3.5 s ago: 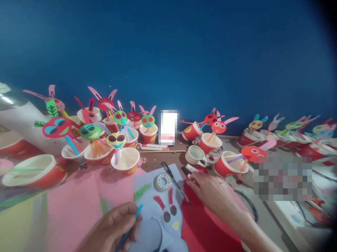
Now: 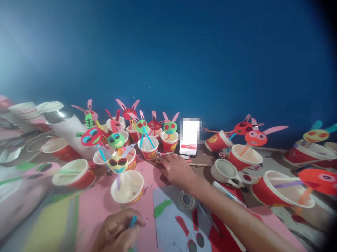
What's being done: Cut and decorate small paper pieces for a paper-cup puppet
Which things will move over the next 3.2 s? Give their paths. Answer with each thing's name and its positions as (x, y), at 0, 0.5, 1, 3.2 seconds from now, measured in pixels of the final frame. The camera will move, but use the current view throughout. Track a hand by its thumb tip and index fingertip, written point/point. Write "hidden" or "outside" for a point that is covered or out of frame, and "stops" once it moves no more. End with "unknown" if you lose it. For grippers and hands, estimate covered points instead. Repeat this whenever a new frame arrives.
blue craft stick: hidden (133, 223) (133, 222) (141, 227)
paper-cup puppet with green face and blue sticks: (147, 142) (147, 142) (161, 144) (143, 142)
right hand: (161, 168)/(161, 163) (158, 153)/(156, 151) (175, 160)/(171, 162) (185, 163)/(180, 164)

